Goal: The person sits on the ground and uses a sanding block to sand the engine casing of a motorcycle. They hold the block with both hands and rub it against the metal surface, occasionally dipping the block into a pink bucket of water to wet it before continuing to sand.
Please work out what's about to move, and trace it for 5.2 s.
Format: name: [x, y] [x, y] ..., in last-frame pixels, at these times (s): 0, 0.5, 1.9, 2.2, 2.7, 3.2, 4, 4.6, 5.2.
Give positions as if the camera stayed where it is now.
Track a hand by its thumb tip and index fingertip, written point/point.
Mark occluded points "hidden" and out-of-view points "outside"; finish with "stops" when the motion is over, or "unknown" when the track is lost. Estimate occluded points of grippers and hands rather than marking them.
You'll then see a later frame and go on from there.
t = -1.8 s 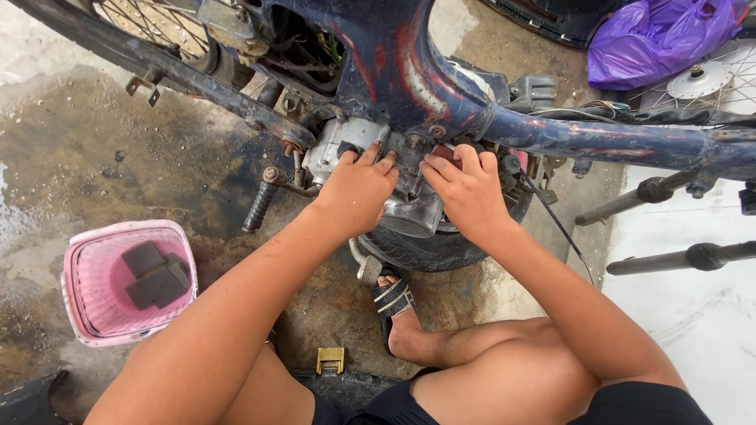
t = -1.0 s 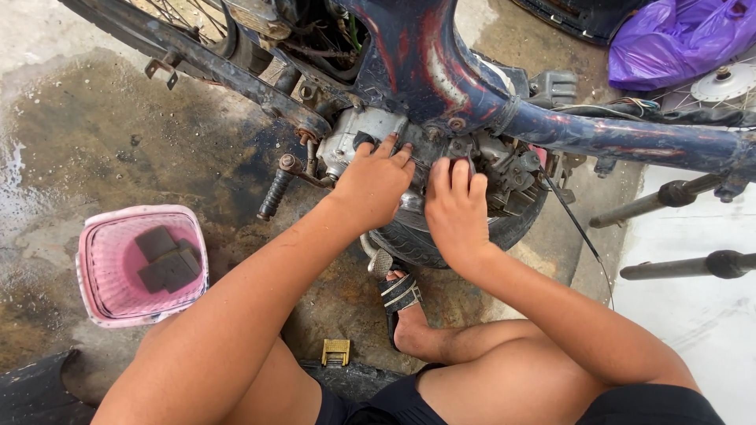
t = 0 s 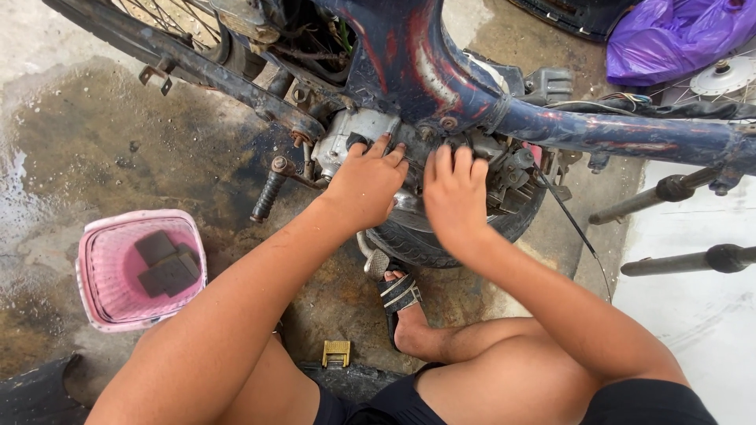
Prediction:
reddish-brown sanding pad: [451, 172] [465, 176] [448, 157] [452, 149] [491, 146] [461, 158] [449, 145] stops
left hand: [390, 200]/[403, 162] [392, 200]/[402, 164] [394, 198]/[404, 161] [392, 197]/[403, 163] [416, 198]/[425, 153] [404, 211]/[414, 178] [397, 213]/[412, 176] stops
right hand: [439, 169]/[437, 158] [465, 195]/[445, 180] [437, 161]/[436, 166] [442, 151]/[441, 155] [496, 167]/[469, 146] [478, 169]/[454, 152] [455, 161]/[435, 166] stops

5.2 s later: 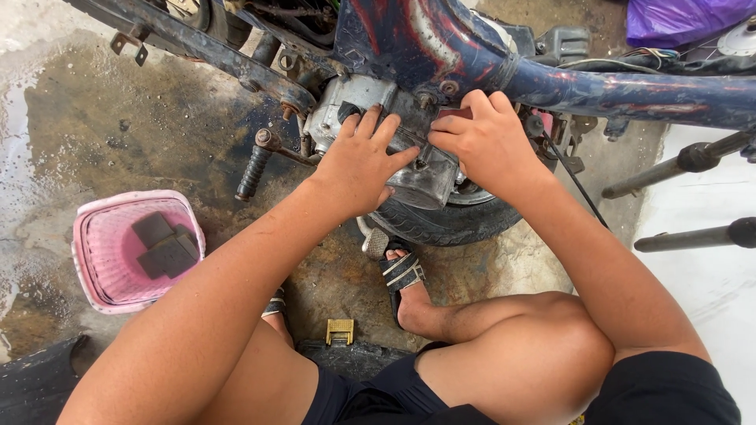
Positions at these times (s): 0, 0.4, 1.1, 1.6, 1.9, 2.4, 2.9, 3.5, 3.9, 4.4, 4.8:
reddish-brown sanding pad: [454, 116] [455, 114] [451, 115] [448, 116] [454, 118] [454, 118] [451, 124] [441, 127] stops
left hand: [392, 192]/[410, 152] [391, 193]/[409, 152] [392, 193]/[411, 152] [394, 193]/[410, 153] [394, 193]/[410, 153] [395, 192]/[412, 152] [396, 193]/[411, 152] [381, 171]/[387, 136] [377, 169]/[386, 138] [379, 171]/[391, 139] [366, 152]/[383, 142]
right hand: [457, 136]/[436, 137] [455, 134]/[438, 141] [453, 133]/[441, 141] [451, 138]/[440, 141] [448, 132]/[440, 129] [446, 134]/[439, 131] [448, 140]/[436, 133] [446, 140]/[424, 130] [464, 147]/[425, 134] [457, 139]/[414, 126] [458, 140]/[415, 127]

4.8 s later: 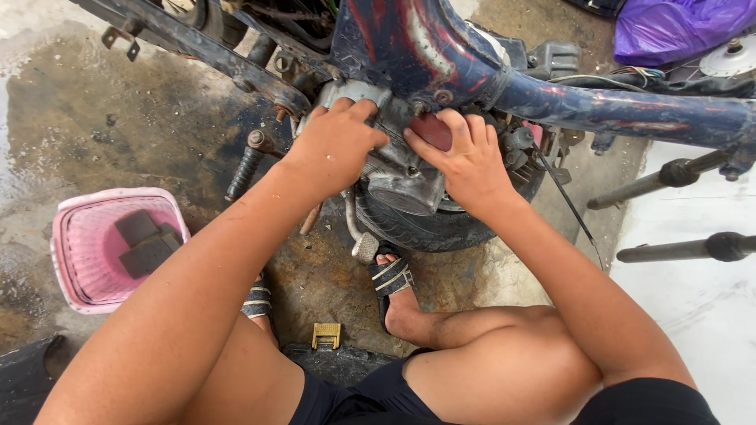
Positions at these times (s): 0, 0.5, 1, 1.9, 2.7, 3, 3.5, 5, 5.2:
reddish-brown sanding pad: [432, 131] [437, 132] [433, 131] [436, 128] [438, 125] [432, 126] [417, 147] [427, 129] [428, 134]
right hand: [449, 147]/[408, 132] [454, 143]/[415, 135] [450, 147]/[411, 132] [443, 152]/[415, 119] [439, 149]/[425, 118] [439, 153]/[427, 122] [434, 185]/[410, 147] [441, 147]/[408, 134] [445, 151]/[410, 139]

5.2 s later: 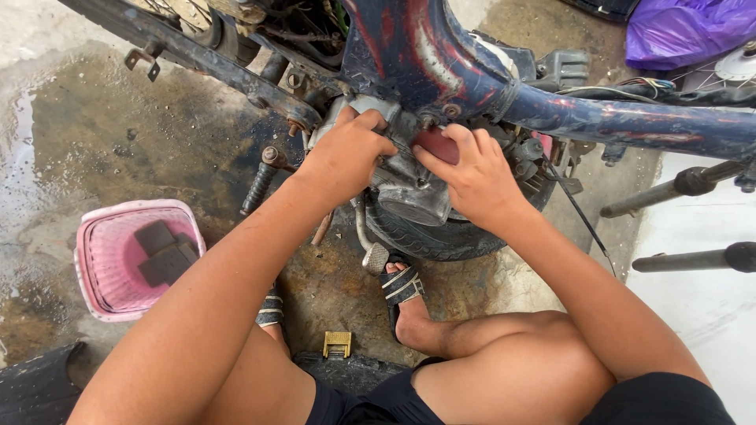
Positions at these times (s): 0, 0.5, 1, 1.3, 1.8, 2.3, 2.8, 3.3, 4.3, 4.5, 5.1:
reddish-brown sanding pad: [437, 145] [424, 160] [423, 136] [418, 135] [417, 145] [405, 142] [419, 147] [400, 136] [411, 133] [419, 138] [405, 138]
left hand: [375, 157]/[388, 158] [396, 148]/[403, 117] [406, 132]/[410, 115] [395, 132]/[410, 111] [366, 145]/[376, 122] [371, 145]/[379, 125] [369, 146]/[375, 133] [375, 150]/[382, 135] [373, 149]/[380, 132] [372, 149]/[381, 133] [374, 153]/[379, 139]
right hand: [454, 162]/[419, 150] [411, 184]/[399, 166] [423, 153]/[420, 117] [414, 143]/[419, 128] [414, 146]/[411, 144] [406, 143]/[408, 146] [419, 147]/[415, 146] [408, 135]/[403, 138] [406, 136]/[399, 129] [409, 138]/[406, 131] [400, 133]/[399, 132]

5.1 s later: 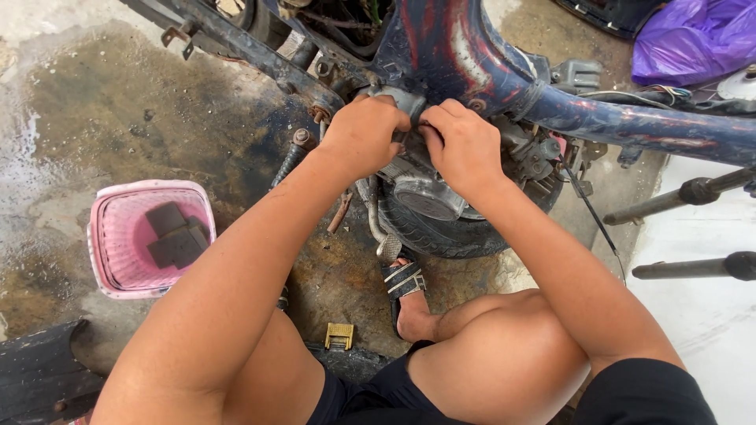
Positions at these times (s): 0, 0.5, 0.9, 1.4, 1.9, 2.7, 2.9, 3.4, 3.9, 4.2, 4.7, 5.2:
reddish-brown sanding pad: [430, 131] [431, 131] [442, 134] [432, 132] [425, 127] [429, 125] [429, 125] [428, 122] [447, 152] [430, 154] [441, 148] [440, 143]
right hand: [426, 126]/[425, 124] [424, 127]/[425, 126] [435, 132]/[431, 127] [426, 126]/[423, 124] [422, 121]/[422, 124] [424, 123]/[419, 127] [423, 123]/[419, 127] [425, 119]/[425, 119] [440, 142]/[438, 142] [432, 155]/[425, 147] [424, 162]/[426, 133] [434, 161]/[426, 133]

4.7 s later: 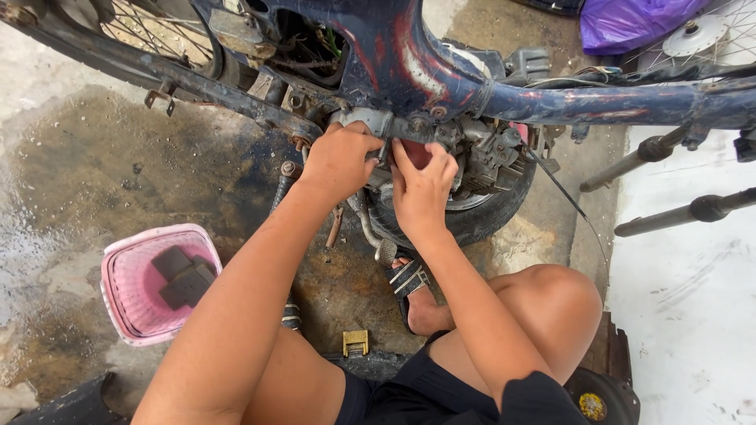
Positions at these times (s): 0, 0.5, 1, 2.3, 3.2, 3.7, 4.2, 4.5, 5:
reddish-brown sanding pad: [413, 153] [411, 149] [408, 143] [344, 296] [280, 238] [280, 233] [338, 257] [417, 136] [413, 159]
pink plastic bucket: [161, 283] [161, 283] [161, 283] [231, 253] [279, 246] stops
left hand: [373, 158]/[376, 144] [374, 160]/[376, 146] [369, 165]/[372, 148] [286, 258]/[280, 244] [273, 240]/[275, 239] [267, 227]/[280, 239] [167, 242]/[164, 213] [296, 179]/[292, 164] [323, 176]/[320, 173]
right hand: [401, 168]/[397, 143] [410, 166]/[398, 142] [413, 166]/[398, 137] [356, 293]/[342, 292] [282, 237]/[290, 238] [279, 236]/[289, 240] [339, 260]/[340, 262] [414, 138]/[416, 133] [425, 166]/[413, 160]

